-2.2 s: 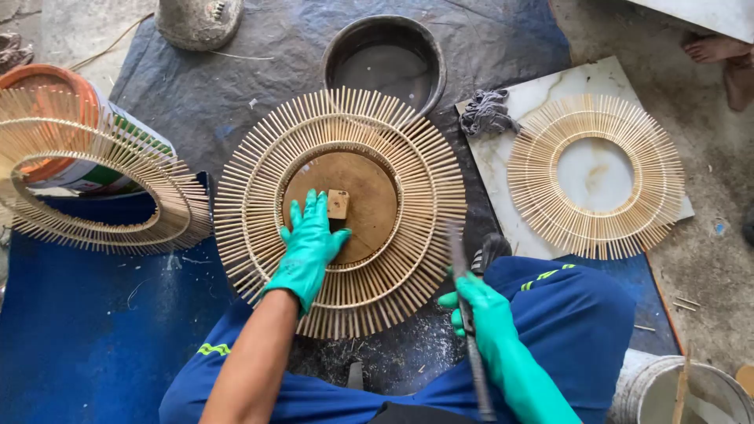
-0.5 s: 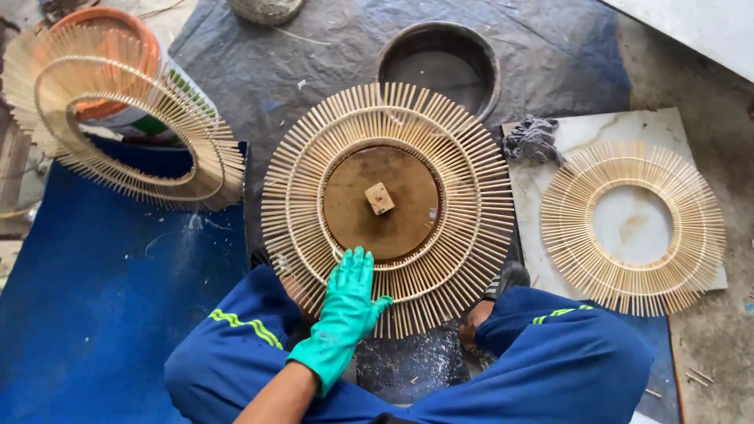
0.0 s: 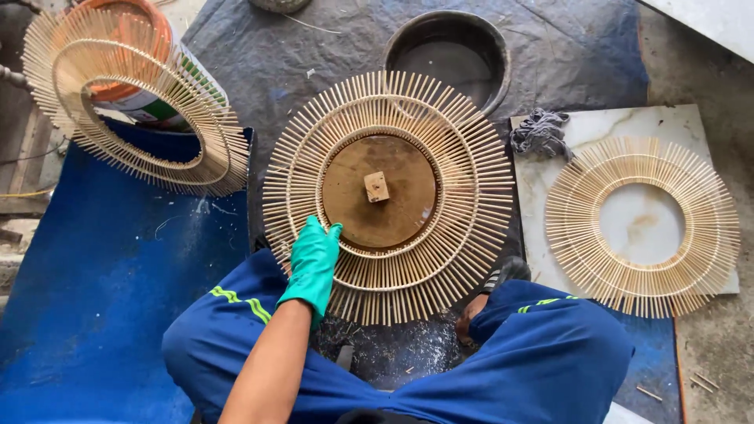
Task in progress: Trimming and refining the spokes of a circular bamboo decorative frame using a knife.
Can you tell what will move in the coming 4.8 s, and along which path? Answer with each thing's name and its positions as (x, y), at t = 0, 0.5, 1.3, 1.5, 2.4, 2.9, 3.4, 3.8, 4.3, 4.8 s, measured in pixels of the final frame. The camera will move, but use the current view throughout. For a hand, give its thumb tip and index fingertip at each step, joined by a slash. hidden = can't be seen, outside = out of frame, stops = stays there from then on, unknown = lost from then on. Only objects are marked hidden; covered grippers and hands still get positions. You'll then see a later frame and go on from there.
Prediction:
large bamboo sunburst frame: (385, 197) (363, 181) (393, 185) (388, 196) (365, 188) (376, 186) (375, 184) (368, 191) (360, 199) (365, 214)
round wooden turntable with center block: (378, 190) (367, 183) (381, 181) (374, 189) (350, 178) (372, 182) (369, 176) (359, 184) stops
left hand: (340, 226)/(311, 220) (323, 230)/(319, 233) (331, 224)/(332, 229) (320, 208)/(308, 204) (313, 210)/(306, 201) (311, 192)/(298, 171) (310, 198)/(296, 175) (307, 193)/(294, 178) (317, 164)/(308, 161) (352, 134)/(349, 137)

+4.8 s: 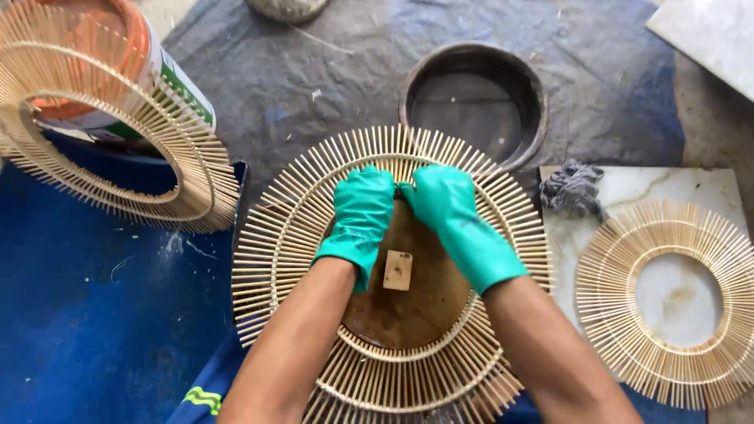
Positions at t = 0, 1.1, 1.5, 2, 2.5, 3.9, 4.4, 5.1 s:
large bamboo sunburst frame: (392, 277) (391, 289) (391, 268) (391, 276) (404, 267) (417, 286) (423, 280) (420, 258)
round wooden turntable with center block: (399, 270) (399, 270) (399, 270) (399, 270) (399, 270) (399, 270) (399, 270) (407, 250)
left hand: (382, 185)/(378, 187) (373, 208)/(366, 207) (366, 186)/(367, 184) (356, 193)/(357, 191) (278, 242)/(246, 218) (391, 209)/(368, 215) (383, 209)/(369, 217) (328, 238)/(333, 239)
right hand: (401, 188)/(424, 188) (386, 206)/(409, 204) (392, 190)/(405, 191) (517, 225)/(532, 199) (534, 289)/(534, 297) (425, 208)/(460, 215) (424, 196)/(459, 203) (562, 276)/(551, 285)

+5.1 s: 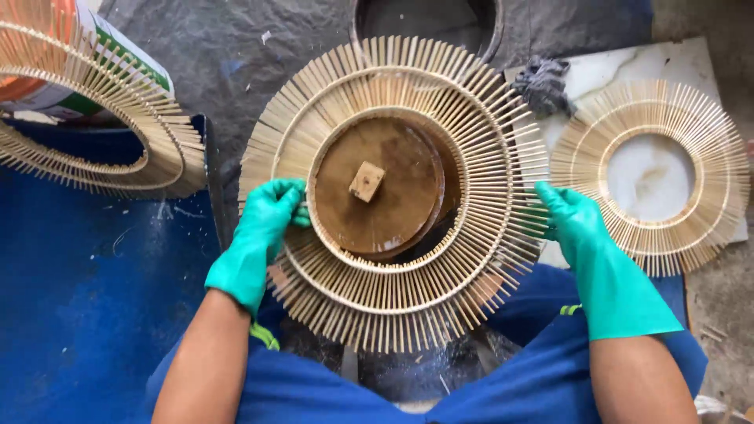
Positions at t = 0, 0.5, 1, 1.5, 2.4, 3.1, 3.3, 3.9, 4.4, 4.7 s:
large bamboo sunburst frame: (392, 192) (387, 199) (400, 206) (379, 192) (376, 188) (398, 203) (398, 203) (398, 203) (398, 203) (376, 164)
round wooden turntable with center block: (376, 186) (387, 193) (396, 195) (367, 189) (373, 185) (395, 192) (395, 192) (395, 192) (395, 192) (377, 164)
long dark metal blade: hidden hidden hidden hidden hidden outside outside (545, 252) (562, 207) (604, 194)
thin bamboo measuring stick: hidden hidden hidden hidden hidden (713, 417) outside (579, 346) (533, 250) (569, 221)
left hand: (300, 189)/(305, 189) (348, 166)/(340, 134) (340, 152)/(345, 134) (249, 202)/(227, 194) (399, 236)/(353, 186) (369, 238)/(339, 209) (381, 252)/(353, 224) (471, 309)/(473, 289) (452, 231)/(442, 196) (411, 209)/(350, 151)
right hand: (544, 188)/(536, 199) (520, 141)/(534, 138) (531, 208)/(552, 208) (525, 185)/(526, 191) (693, 249)/(711, 235) (679, 420)/outside outside (576, 333)/(591, 312) (534, 241)/(530, 239) (562, 211)/(568, 218)

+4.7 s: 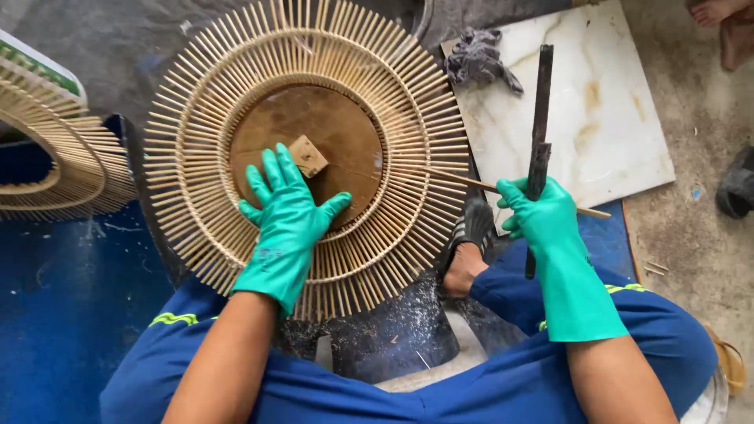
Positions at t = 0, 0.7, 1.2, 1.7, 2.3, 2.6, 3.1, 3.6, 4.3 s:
long dark metal blade: (538, 161) (488, 135) (570, 225) (553, 247) (562, 111) (524, 117) (534, 119) (527, 177) (469, 307)
thin bamboo measuring stick: (509, 192) (491, 179) (495, 200) (446, 231) (520, 153) (498, 158) (508, 156) (496, 207) (453, 323)
left hand: (350, 200)/(276, 146) (347, 198)/(276, 135) (346, 205)/(283, 147) (344, 207)/(283, 145) (344, 197)/(290, 142) (343, 201)/(295, 136) (343, 200)/(286, 141) (341, 197)/(285, 135) (342, 201)/(292, 135)
right hand: (500, 183)/(509, 189) (469, 170)/(478, 177) (495, 200)/(492, 187) (454, 217)/(443, 213) (502, 141)/(512, 146) (478, 150)/(489, 156) (489, 146)/(505, 152) (500, 181)/(498, 178) (455, 282)/(450, 265)

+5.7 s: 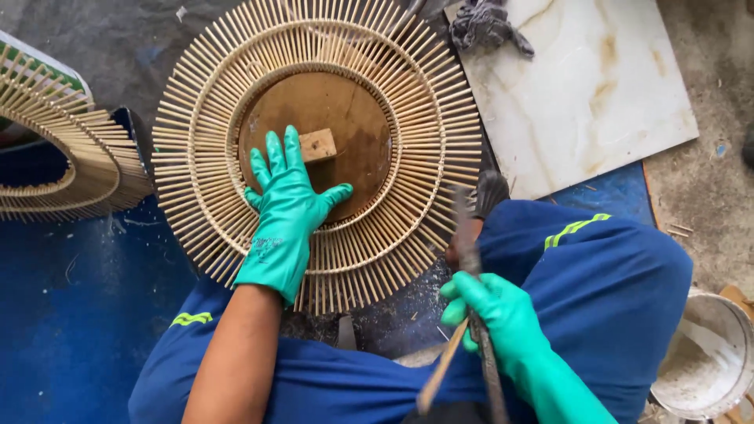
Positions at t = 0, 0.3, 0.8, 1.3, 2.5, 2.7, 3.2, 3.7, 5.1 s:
large bamboo sunburst frame: (316, 151) (318, 149) (320, 160) (344, 184) (313, 147) (309, 149) (307, 150) (314, 149) (320, 159)
round wooden turntable with center block: (316, 147) (317, 145) (319, 154) (334, 168) (311, 149) (308, 149) (307, 150) (312, 149) (318, 157)
long dark metal blade: (478, 306) (486, 305) (560, 121) (533, 142) (493, 130) (551, 139) (480, 296) (457, 291) (489, 293)
thin bamboo measuring stick: (459, 332) (466, 333) (534, 168) (504, 189) (499, 151) (515, 134) (473, 302) (449, 310) (488, 267)
left hand: (350, 194)/(287, 128) (348, 198)/(288, 128) (339, 206)/(294, 141) (396, 223)/(392, 216) (342, 201)/(277, 145) (340, 197)/(274, 145) (343, 196)/(274, 142) (342, 199)/(277, 141) (329, 208)/(286, 134)
right hand: (460, 281)/(451, 295) (466, 276)/(459, 295) (512, 154)/(516, 157) (498, 174)/(499, 163) (485, 147)/(494, 151) (533, 148)/(513, 146) (468, 265)/(452, 277) (455, 272)/(430, 274) (485, 256)/(453, 260)

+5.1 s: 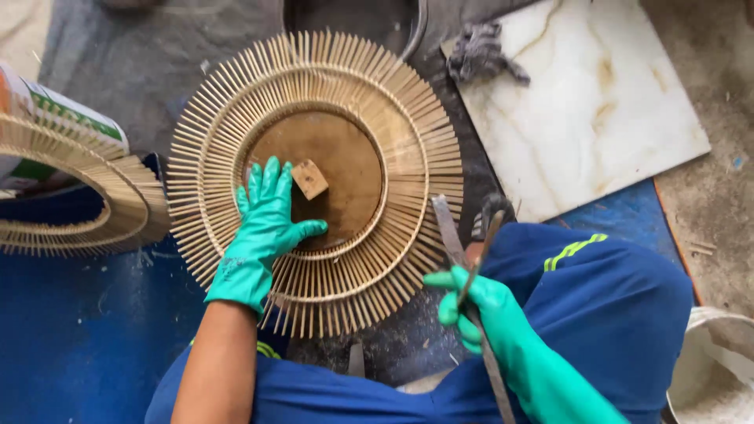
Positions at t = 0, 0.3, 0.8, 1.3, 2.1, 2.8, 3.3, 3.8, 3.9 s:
large bamboo sunburst frame: (315, 183) (311, 176) (309, 159) (307, 157) (299, 143) (292, 148) (298, 150) (308, 147) (302, 142)
round wooden turntable with center block: (312, 180) (310, 172) (308, 162) (307, 159) (297, 145) (288, 151) (300, 148) (308, 147) (303, 140)
long dark metal blade: (471, 306) (536, 155) (488, 129) (501, 116) (492, 129) (550, 165) (543, 237) (543, 248) (523, 232)
thin bamboo measuring stick: (470, 280) (503, 177) (478, 149) (488, 137) (480, 144) (485, 170) (419, 226) (417, 221) (419, 210)
left hand: (323, 227)/(283, 161) (335, 215)/(287, 165) (331, 204)/(286, 147) (329, 196)/(274, 150) (327, 185)/(273, 139) (375, 196)/(347, 160) (368, 195)/(357, 164) (366, 203)/(361, 172) (364, 205)/(360, 173)
right hand: (465, 269)/(438, 275) (506, 166)/(496, 172) (465, 144)/(484, 149) (478, 129)/(496, 134) (467, 138)/(482, 144) (490, 157)/(486, 153) (437, 216)/(432, 209) stops

